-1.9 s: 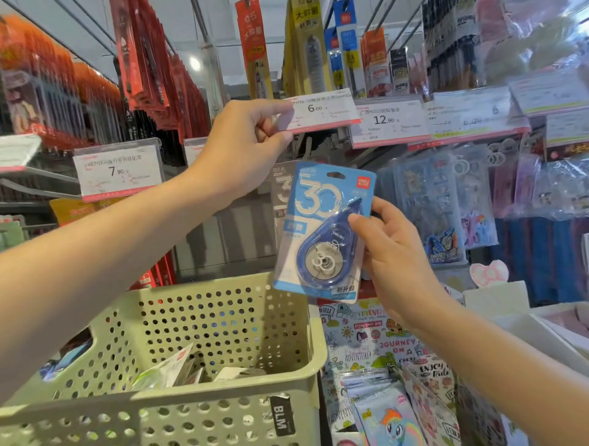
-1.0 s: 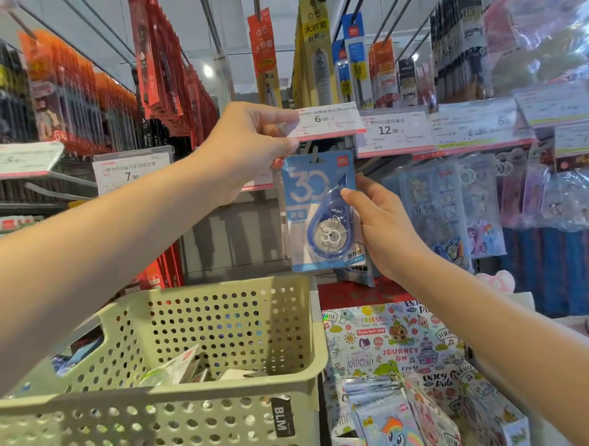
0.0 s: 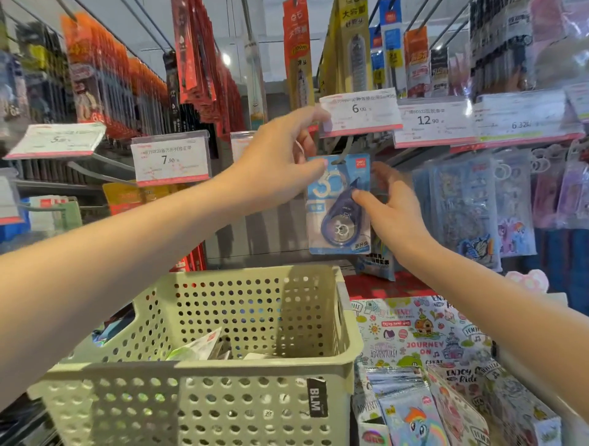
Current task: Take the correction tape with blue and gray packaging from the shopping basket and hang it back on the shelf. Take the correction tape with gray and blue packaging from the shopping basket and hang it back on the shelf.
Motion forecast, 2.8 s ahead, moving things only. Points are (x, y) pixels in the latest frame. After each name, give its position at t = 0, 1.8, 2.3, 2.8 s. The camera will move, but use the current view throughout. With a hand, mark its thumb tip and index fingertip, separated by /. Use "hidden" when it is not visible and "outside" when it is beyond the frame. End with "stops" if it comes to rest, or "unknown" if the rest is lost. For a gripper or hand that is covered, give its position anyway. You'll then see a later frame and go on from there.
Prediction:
white and gold correction tape pack: (258, 356) (253, 373) (254, 361) (248, 353)
left hand: (328, 155)/(337, 116) (266, 354)/(263, 354) (278, 337)/(281, 325) (286, 325)/(291, 316)

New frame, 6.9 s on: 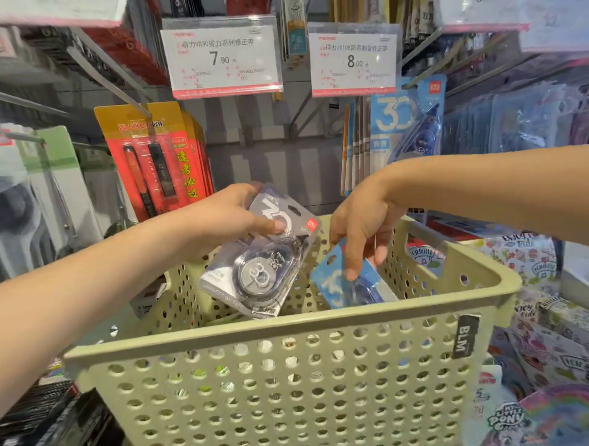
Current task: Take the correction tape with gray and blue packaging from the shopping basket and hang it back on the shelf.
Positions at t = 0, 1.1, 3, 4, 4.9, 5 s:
blue correction tape pack: (354, 285) (366, 174) (423, 136) (410, 145) (427, 75) (427, 75)
gray correction tape pack: (261, 256) (322, 190) (370, 138) (402, 142) (455, 163) (453, 155)
6.00 price tag: (483, 11) (483, 11) outside outside outside outside
left hand: (289, 230)/(290, 204) (349, 144)/(350, 145) (444, 47)/(464, 2) (455, 76)/(464, 2) outside/(450, 12) outside/(448, 7)
right hand: (355, 278)/(346, 273) (382, 166)/(360, 146) (474, 126)/(452, 108) (425, 141)/(415, 130) (495, 155)/(490, 118) (490, 148)/(486, 115)

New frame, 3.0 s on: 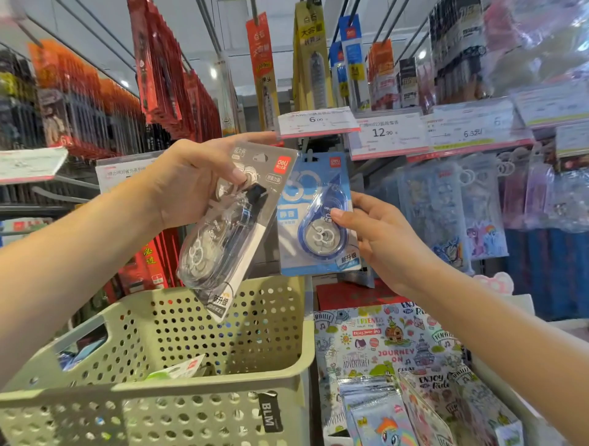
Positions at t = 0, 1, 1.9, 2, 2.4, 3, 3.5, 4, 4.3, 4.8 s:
blue correction tape pack: (318, 214) (325, 217) (283, 179) (283, 179) hidden hidden hidden hidden hidden hidden
gray correction tape pack: (235, 230) (270, 229) (326, 242) (326, 234) (317, 206) (316, 214) (312, 216) (310, 214) stops
left hand: (243, 180)/(285, 136) (266, 193)/(291, 134) (286, 129)/(290, 137) (285, 126)/(289, 134) (282, 129)/(284, 136) (282, 130)/(282, 134) (281, 132)/(283, 136) (281, 136)/(284, 139) (283, 154)/(274, 153) (207, 283)/(200, 272)
right hand: (330, 214)/(323, 196) (314, 220)/(319, 207) (329, 242)/(334, 210) (328, 236)/(334, 206) (324, 205)/(322, 184) (320, 211)/(322, 194) (315, 212)/(318, 196) (313, 214)/(316, 208) (308, 212)/(326, 180) (222, 281)/(216, 275)

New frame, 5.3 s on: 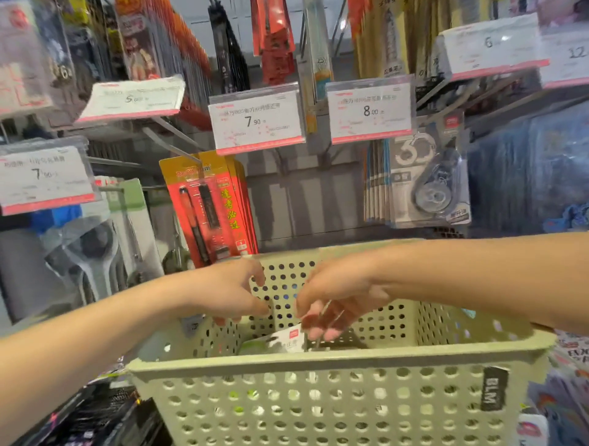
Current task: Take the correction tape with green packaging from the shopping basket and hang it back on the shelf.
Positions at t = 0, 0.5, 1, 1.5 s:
green correction tape pack: (276, 343) (273, 339) (279, 326) (271, 294)
left hand: (273, 308)/(268, 284) (275, 301)/(270, 279) (269, 288)/(265, 264) (240, 274)/(253, 268)
right hand: (299, 318)/(301, 317) (296, 338)/(296, 334) (305, 310)/(300, 312) (312, 272)/(303, 271)

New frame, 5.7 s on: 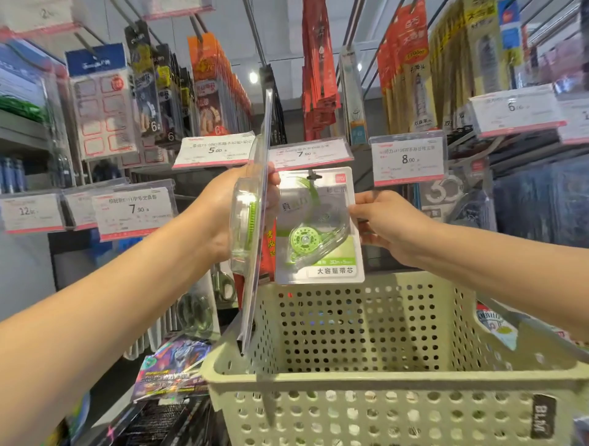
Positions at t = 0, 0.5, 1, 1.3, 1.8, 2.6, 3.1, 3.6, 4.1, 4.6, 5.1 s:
green correction tape pack: (318, 225) (318, 231) (317, 231) (323, 226) (320, 218) (315, 200) hidden hidden hidden hidden hidden
green correction tape pack: hidden hidden (263, 244) (279, 249) (317, 245) (355, 271) (322, 225) (321, 230) (319, 230) (325, 227) (313, 230)
right hand: (348, 209)/(339, 208) (347, 219)/(337, 219) (336, 215)/(332, 220) (345, 225)/(344, 218) (328, 322)/(298, 233) (362, 267)/(355, 244) (338, 222)/(330, 204) (331, 226)/(324, 211) (324, 226)/(324, 213) (329, 222)/(336, 216) (335, 313)/(336, 324)

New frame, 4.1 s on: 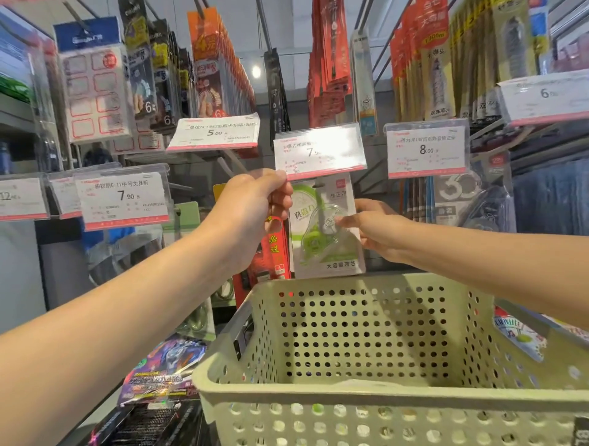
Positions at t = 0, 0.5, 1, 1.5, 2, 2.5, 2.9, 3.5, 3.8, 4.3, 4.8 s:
green correction tape pack: hidden hidden (329, 390) (308, 394) (306, 375) (325, 339) (345, 302) (367, 276) (347, 249) (332, 215) (332, 224)
7.90 price tag: (319, 152) (320, 148) (320, 147) (320, 147) (320, 147) (320, 147) (320, 147) (332, 145) (331, 136) stops
left hand: (284, 175)/(293, 190) (281, 163)/(293, 181) (325, 287)/(324, 275) (316, 329)/(317, 316) (319, 330)/(320, 306) (324, 299)/(320, 298) (317, 247)/(322, 246) (286, 168)/(285, 156) (288, 134)/(281, 152) (271, 145)/(277, 152) (270, 149)/(279, 158)
right hand: (330, 222)/(329, 209) (334, 218)/(342, 211) (340, 315)/(341, 326) (331, 408)/(334, 396) (322, 359)/(320, 351) (342, 298)/(324, 292) (350, 306)/(327, 286) (369, 277)/(352, 254) (347, 242)/(339, 226) (340, 211)/(334, 193) (334, 214)/(330, 202)

